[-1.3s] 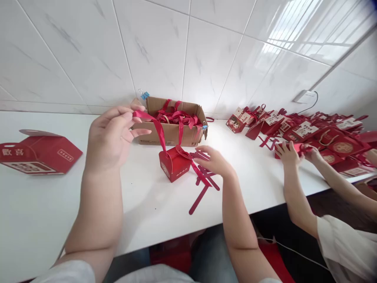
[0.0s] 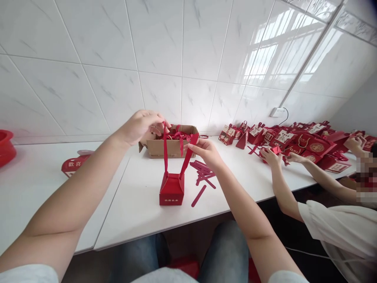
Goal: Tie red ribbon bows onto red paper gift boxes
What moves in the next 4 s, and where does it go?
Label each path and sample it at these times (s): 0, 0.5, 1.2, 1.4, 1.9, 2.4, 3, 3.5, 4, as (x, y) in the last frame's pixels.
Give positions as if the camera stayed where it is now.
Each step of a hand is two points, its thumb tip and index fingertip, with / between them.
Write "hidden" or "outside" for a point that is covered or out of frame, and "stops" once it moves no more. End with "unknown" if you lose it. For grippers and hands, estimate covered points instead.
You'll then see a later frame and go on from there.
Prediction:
red satin ribbon: (167, 156) (169, 153) (170, 153) (169, 152) (168, 154) (166, 153) (171, 148) (173, 149) (171, 152)
left hand: (165, 121)/(166, 128) (168, 127)/(167, 135) (177, 138)/(177, 138) (175, 137)/(173, 136) (172, 136)/(169, 138) (170, 134)/(169, 135) (175, 137)/(173, 135) (180, 138)/(177, 134) (178, 136)/(175, 133)
right hand: (190, 145)/(189, 148) (172, 147)/(173, 150) (183, 144)/(182, 147) (186, 142)/(189, 145) (192, 137)/(183, 136) (184, 138)/(184, 138) (175, 137)/(178, 137) (177, 135)/(173, 139) (169, 146)/(171, 147)

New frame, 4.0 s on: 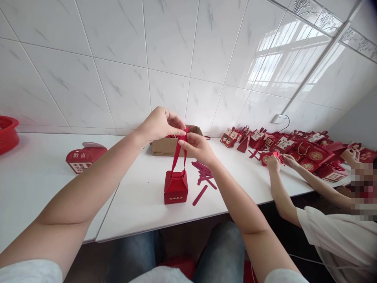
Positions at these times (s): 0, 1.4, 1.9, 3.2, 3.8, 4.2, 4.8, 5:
red satin ribbon: (180, 149) (180, 157) (178, 157) (177, 181) (177, 181) (178, 180) stops
left hand: (188, 134)/(185, 131) (183, 142)/(186, 153) (178, 146)/(183, 150) (145, 180)/(137, 187) (174, 180)/(174, 175) (176, 180)/(176, 174) (174, 170)/(165, 182) (175, 172)/(166, 182)
right hand: (180, 143)/(180, 144) (186, 154)/(179, 159) (189, 156)/(181, 159) (222, 182)/(220, 183) (179, 187)/(178, 172) (180, 188)/(179, 177) (189, 178)/(193, 184) (189, 177)/(195, 184)

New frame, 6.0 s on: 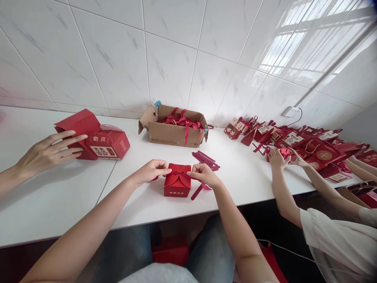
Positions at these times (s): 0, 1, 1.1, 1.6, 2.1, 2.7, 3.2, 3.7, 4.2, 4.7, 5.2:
red satin ribbon: (178, 173) (186, 174) (188, 175) (191, 171) (191, 172) (188, 174) (187, 171) (188, 173) (187, 167) (186, 171) (185, 169)
left hand: (174, 171)/(163, 175) (173, 170)/(163, 174) (173, 171)/(163, 174) (173, 172)/(163, 172) (190, 162)/(186, 161) (190, 162)/(187, 162) (180, 169)/(172, 166) (179, 167)/(169, 175) (193, 159)/(190, 160) (185, 165)/(182, 168) (184, 167)/(181, 167)
right hand: (187, 173)/(196, 176) (195, 177)/(191, 177) (195, 178)/(188, 173) (199, 173)/(193, 172) (192, 171)/(187, 162) (185, 170)/(183, 171) (188, 168)/(187, 170) (190, 170)/(189, 172) (188, 171)/(182, 171) (184, 170)/(184, 173) (184, 170)/(186, 168)

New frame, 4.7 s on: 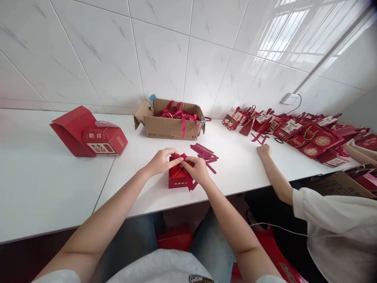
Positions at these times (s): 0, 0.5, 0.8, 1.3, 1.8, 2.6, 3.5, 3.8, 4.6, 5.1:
left hand: (181, 157)/(178, 160) (180, 159)/(178, 159) (180, 163)/(178, 160) (180, 159)/(178, 157) (180, 157)/(179, 156) (182, 158)/(181, 160) (180, 159)/(178, 161) (179, 161)/(180, 161) (177, 157)/(177, 159) (173, 160)/(169, 162)
right hand: (181, 161)/(181, 164) (180, 162)/(183, 160) (180, 161)/(180, 162) (181, 162)/(179, 159) (181, 159)/(180, 165) (184, 162)/(182, 160) (195, 167)/(195, 160) (189, 160)/(183, 151) (190, 162)/(177, 159) (188, 163)/(176, 163)

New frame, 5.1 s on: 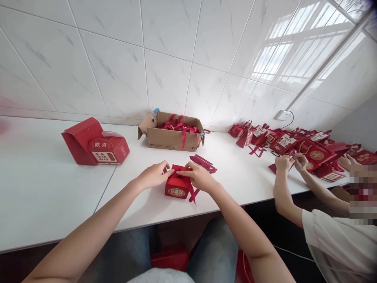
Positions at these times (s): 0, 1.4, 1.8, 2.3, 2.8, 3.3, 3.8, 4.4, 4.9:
left hand: (175, 170)/(170, 172) (181, 171)/(176, 174) (181, 168)/(178, 170) (179, 166)/(178, 169) (177, 169)/(178, 168) stops
right hand: (188, 173)/(176, 173) (189, 175)/(180, 176) (190, 177)/(178, 174) (190, 176)/(178, 173) (190, 174)/(183, 167) (189, 175)/(182, 169) (188, 175)/(181, 172) stops

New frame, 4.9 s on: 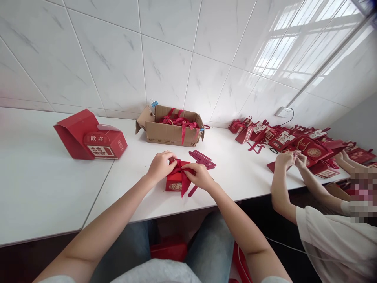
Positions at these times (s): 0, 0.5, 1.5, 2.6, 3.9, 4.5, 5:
left hand: (174, 160)/(176, 162) (176, 163)/(179, 161) (171, 162)/(174, 167) (178, 161)/(182, 150) (168, 171)/(164, 178) (164, 162)/(161, 172) (178, 159)/(181, 158)
right hand: (187, 171)/(180, 169) (187, 171)/(180, 170) (188, 176)/(178, 174) (177, 162)/(179, 166) (184, 157)/(186, 162) (184, 158)/(185, 161) (183, 170)/(179, 169)

